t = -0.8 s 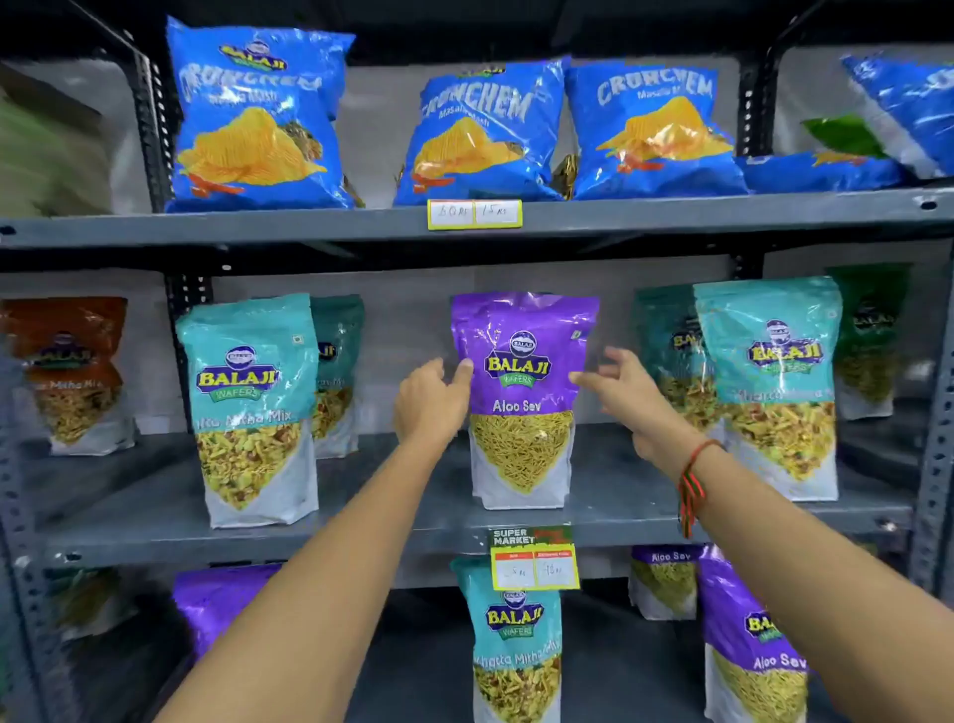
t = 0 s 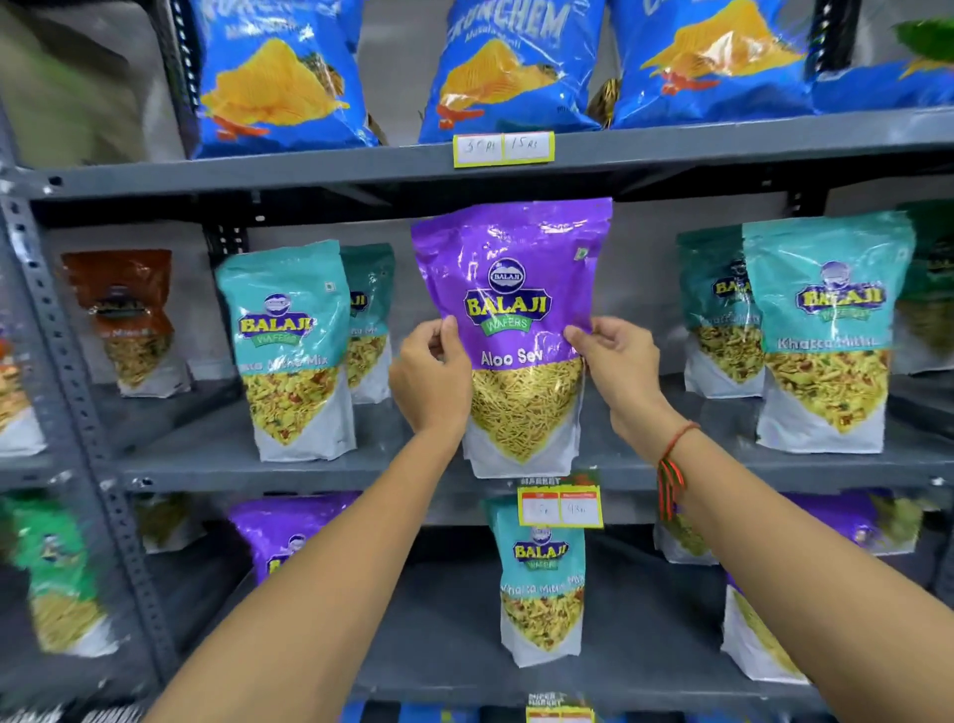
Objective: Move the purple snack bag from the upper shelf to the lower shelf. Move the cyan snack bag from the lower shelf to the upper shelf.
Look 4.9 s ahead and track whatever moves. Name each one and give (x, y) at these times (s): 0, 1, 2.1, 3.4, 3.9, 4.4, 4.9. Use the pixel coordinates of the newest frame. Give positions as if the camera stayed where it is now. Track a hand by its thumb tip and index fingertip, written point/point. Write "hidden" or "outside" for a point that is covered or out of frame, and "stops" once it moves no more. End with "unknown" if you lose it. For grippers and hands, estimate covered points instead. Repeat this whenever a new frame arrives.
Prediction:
purple Aloo Sev snack bag: (516, 340) (421, 583) (415, 569) stops
cyan Khatta Mitha snack bag: (540, 581) (540, 581) (540, 581) (538, 531) (524, 350) (519, 361) (528, 353)
left hand: (444, 317)/(457, 335) (365, 580)/(368, 591) (516, 590)/(497, 583) (476, 515)/(478, 542) (474, 315)/(475, 346) (496, 359)/(478, 350) (531, 442)/(497, 413)
right hand: (564, 331)/(562, 329) (459, 578)/(474, 597) (586, 586)/(594, 584) (598, 506)/(622, 552) (570, 322)/(601, 357) (549, 360)/(558, 351) (552, 446)/(560, 410)

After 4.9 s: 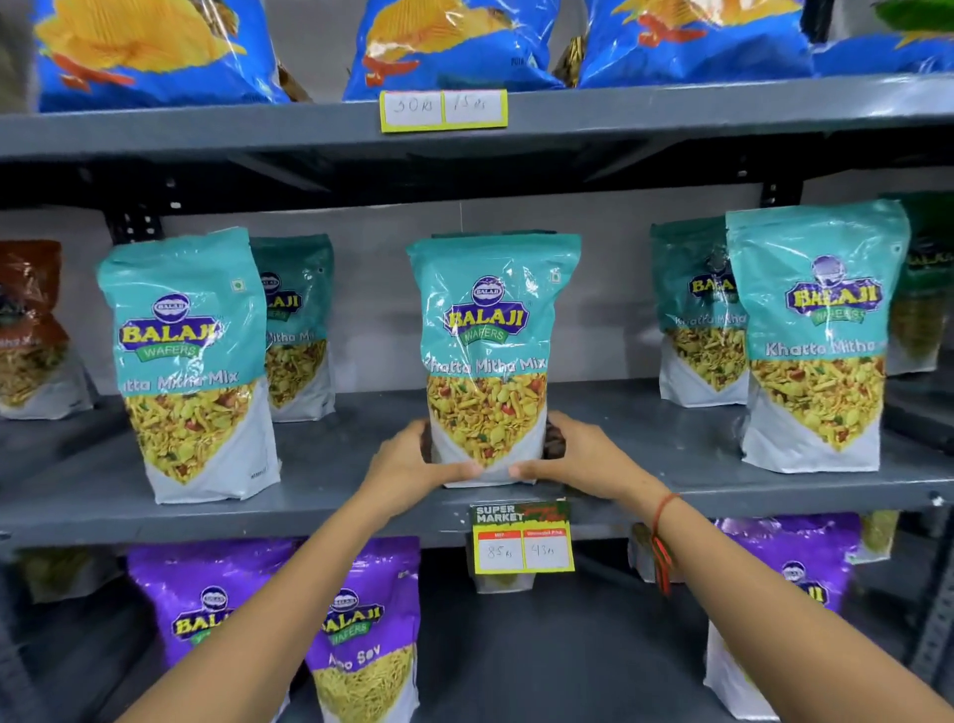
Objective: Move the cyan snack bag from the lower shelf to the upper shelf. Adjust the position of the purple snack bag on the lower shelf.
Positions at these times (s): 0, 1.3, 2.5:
purple Aloo Sev snack bag: (362, 638) (356, 653) (487, 609)
cyan Khatta Mitha snack bag: (489, 359) (515, 341) (515, 341)
left hand: (487, 472)/(450, 433) (324, 592)/(312, 589) (479, 701)/(451, 678)
right hand: (514, 473)/(523, 428) (380, 630)/(383, 590) (519, 707)/(524, 687)

